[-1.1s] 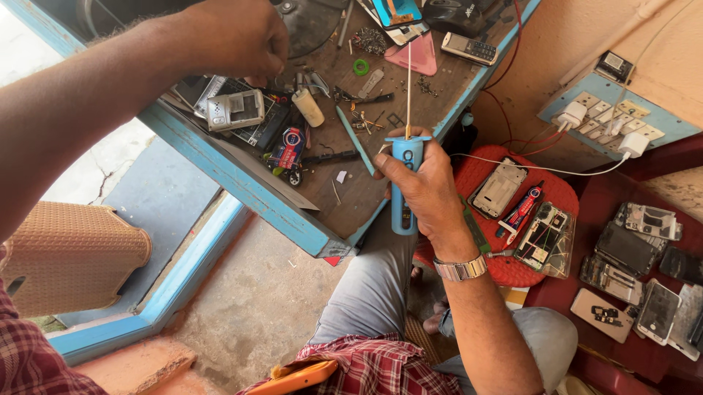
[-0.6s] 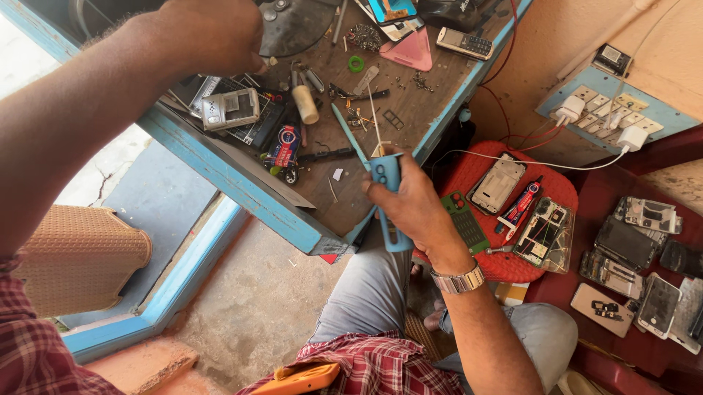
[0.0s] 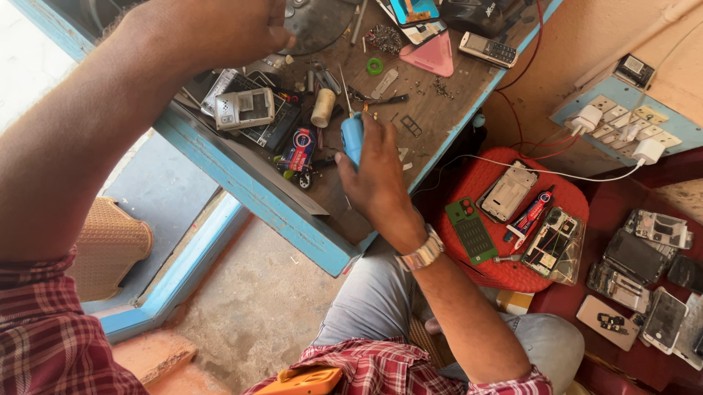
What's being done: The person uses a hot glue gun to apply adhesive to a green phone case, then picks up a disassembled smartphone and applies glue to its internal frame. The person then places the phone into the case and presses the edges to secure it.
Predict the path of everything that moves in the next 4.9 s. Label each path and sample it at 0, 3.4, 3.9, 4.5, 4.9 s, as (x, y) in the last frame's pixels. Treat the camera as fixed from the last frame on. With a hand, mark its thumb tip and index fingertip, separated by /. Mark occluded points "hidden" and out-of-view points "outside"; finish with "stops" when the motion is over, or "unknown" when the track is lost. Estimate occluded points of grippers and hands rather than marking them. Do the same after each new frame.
blue electric glue tool: (354, 143) (326, 106) stops
disassembled green smartphone: (551, 241) (584, 266) (619, 308) (576, 300) (582, 302)
green rubber band: hidden (587, 271) (582, 274) (574, 278) (575, 280)
red rubber band: hidden (555, 257) (537, 262) (509, 269) (515, 261)
left hand: (289, 43)/(272, 27) (288, 107)/(286, 86) (429, 316)/(443, 289) (513, 270)/(527, 262) (518, 272)/(539, 264)
right hand: (339, 157)/(365, 112) (556, 278)/(554, 272) (532, 284)/(553, 270) (514, 290)/(503, 285) (540, 308)/(547, 302)

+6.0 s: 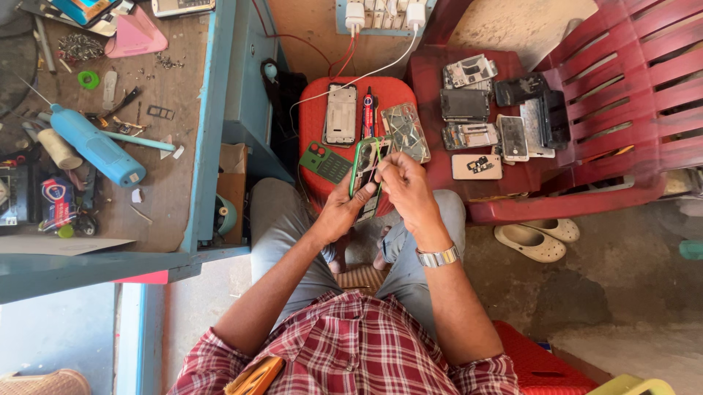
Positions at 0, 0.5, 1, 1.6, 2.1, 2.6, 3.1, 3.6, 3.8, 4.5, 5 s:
disassembled green smartphone: (369, 178) (339, 166) (302, 160) (316, 162) (331, 159) (330, 153) (325, 163) (346, 203) (338, 209) (315, 199) (288, 191)
green rubber band: (373, 165) (381, 180) (407, 153) (397, 137) (397, 137) (397, 137) (397, 137) (397, 137) hidden hidden hidden
red rubber band: hidden (339, 156) (299, 154) (314, 155) (330, 157) (336, 168) (335, 175) (371, 170) (389, 141) (397, 137) hidden
left hand: (373, 187)/(376, 167) (343, 178)/(350, 159) (305, 159)/(310, 140) (311, 158)/(328, 146) (321, 144)/(349, 133) (330, 153)/(337, 135) (323, 154)/(337, 140) (347, 191)/(359, 180) (334, 202)/(353, 187) (315, 191)/(328, 179) (295, 192)/(299, 167)
right hand: (381, 163)/(379, 169) (406, 151)/(402, 161) (411, 157)/(412, 155) (414, 135)/(417, 134) (347, 200)/(353, 190) (348, 197)/(354, 195) (352, 205)/(351, 206) (380, 172)/(373, 172) (395, 145)/(392, 144) (397, 137)/(399, 135) (370, 151)/(378, 154)

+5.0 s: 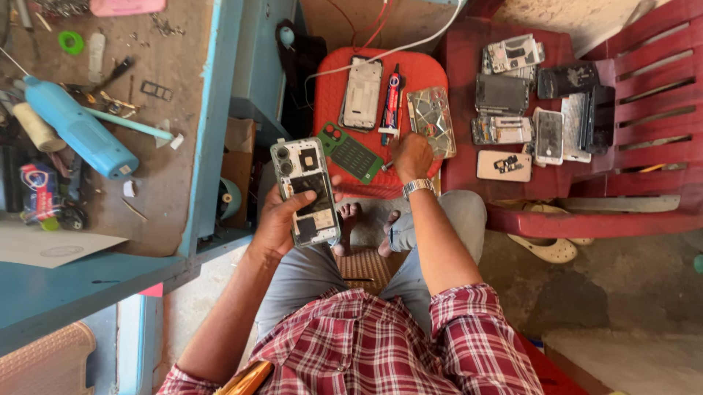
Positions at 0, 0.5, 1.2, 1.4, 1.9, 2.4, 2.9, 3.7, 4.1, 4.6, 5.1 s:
disassembled green smartphone: (306, 191) (316, 187) (340, 168) (340, 170) (329, 159) (308, 137) (304, 136) (318, 154) (331, 154) (343, 158) (344, 164)
red and white toothbrush: (400, 112) (424, 93) (378, 159) (358, 164) (331, 196) (340, 228) (358, 232) (365, 172) (370, 155) (376, 132) (348, 147)
left hand: (314, 195)/(320, 162) (311, 182)/(326, 151) (297, 146)/(357, 127) (296, 149)/(357, 128) (270, 133)/(334, 104) (240, 115)/(302, 74) (230, 121)/(288, 79) (250, 133)/(312, 95) (277, 127)/(340, 99) (295, 129)/(362, 111) (295, 137)/(366, 119)
right hand: (395, 138)/(403, 142) (413, 121)/(418, 124) (390, 200)/(394, 176) (380, 209)/(377, 176) (362, 235)/(356, 211) (378, 266)/(375, 247) (397, 253)/(394, 231) (398, 217)/(391, 193) (401, 206)/(396, 179) (398, 198)/(397, 172) (383, 201)/(376, 172)

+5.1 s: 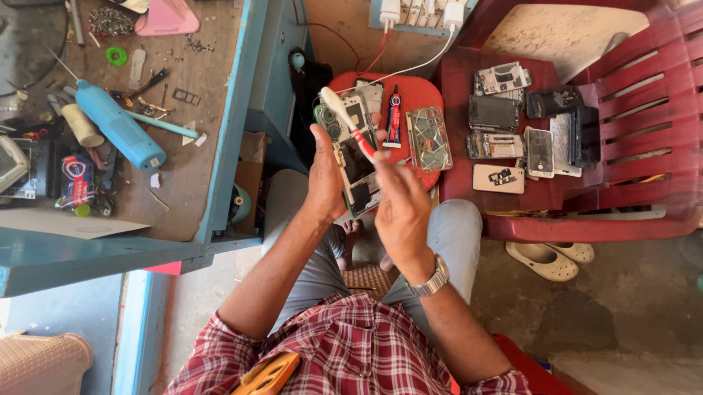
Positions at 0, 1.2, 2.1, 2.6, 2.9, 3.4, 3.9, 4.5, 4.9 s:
disassembled green smartphone: (351, 154) (336, 140) (359, 131) (363, 132) (356, 132) (372, 172) (362, 177) (414, 180) (453, 197)
red and white toothbrush: (355, 132) (446, 178) (430, 146) stops
red and blue glue tube: (393, 118) (393, 118) (393, 118) (393, 109) (397, 109) (402, 191) (410, 231) (467, 199) (504, 214)
small black glue cap: (395, 89) (395, 89) (395, 89) (394, 85) (393, 88) (377, 161) (355, 164) (393, 140) (398, 137)
left hand: (309, 128)/(371, 115) (298, 107)/(342, 95) (357, 115)/(357, 106) (357, 118)/(356, 107) (348, 120)/(331, 94) (368, 159)/(377, 155) (359, 162)/(363, 168) (388, 152)/(393, 156) (403, 136)/(391, 132)
right hand: (386, 184)/(379, 153) (448, 220)/(453, 202) (431, 148)/(436, 141) (386, 133)/(402, 129) (394, 127)/(397, 138) (418, 209)/(403, 207) (401, 247)/(397, 241) (425, 215)/(437, 210) (462, 230)/(478, 224)

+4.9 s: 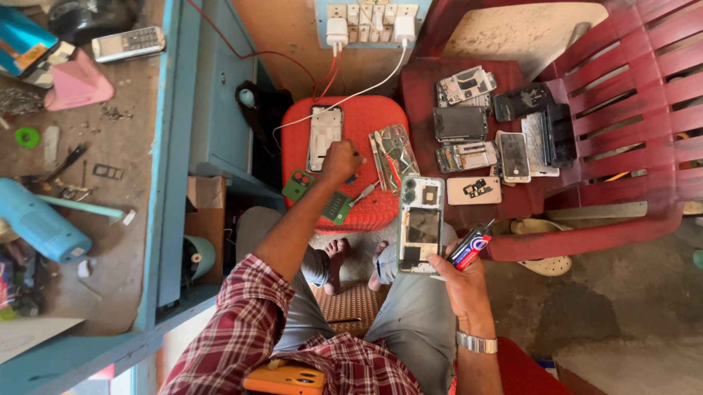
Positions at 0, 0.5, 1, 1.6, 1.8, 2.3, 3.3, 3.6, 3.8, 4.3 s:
disassembled green smartphone: (421, 224) (385, 231) (361, 252) (359, 261) stops
red and blue glue tube: (468, 249) (437, 254) (406, 297) (368, 306) (365, 310) (369, 310) (386, 316) stops
left hand: (366, 159)/(354, 155) (370, 209)/(395, 199) (324, 217)/(376, 216) (324, 231)/(370, 224) (323, 234)/(370, 226) (324, 238)/(372, 230) (326, 240)/(371, 230) (326, 241)/(373, 235) stops
right hand: (434, 259)/(449, 251) (402, 266)/(418, 256) (412, 305)/(418, 275) (387, 294)/(401, 271) (382, 294)/(396, 272) (384, 294)/(400, 273) (398, 295)/(418, 277) (395, 295)/(415, 277) stops

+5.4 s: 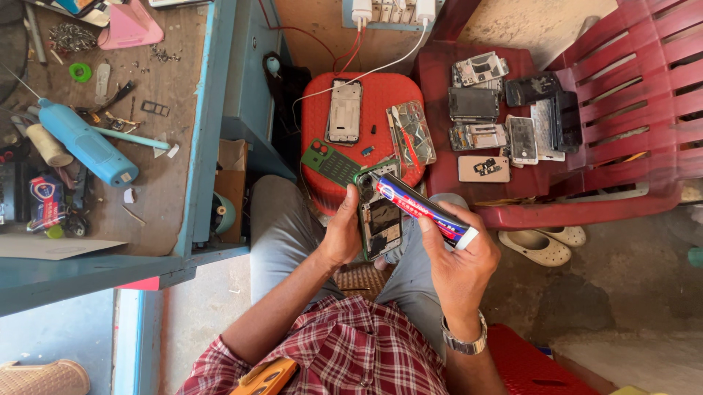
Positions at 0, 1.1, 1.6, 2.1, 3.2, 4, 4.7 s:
disassembled green smartphone: (379, 212) (379, 210) (378, 208) (376, 208) (373, 193) (367, 184) (367, 182)
red and blue glue tube: (424, 211) (431, 207) (445, 204) (441, 211) (442, 231) (442, 254) (436, 260)
left hand: (349, 186)/(393, 184) (346, 185)/(393, 183) (342, 184)/(392, 177) (340, 183)/(388, 175) (337, 169)/(382, 158) (328, 160)/(374, 146) (329, 161)/(374, 145)
right hand: (425, 219)/(444, 204) (431, 215)/(450, 202) (444, 210)/(463, 199) (441, 216)/(462, 205) (441, 238)/(459, 229) (442, 259)/(457, 250) (436, 265)/(451, 255)

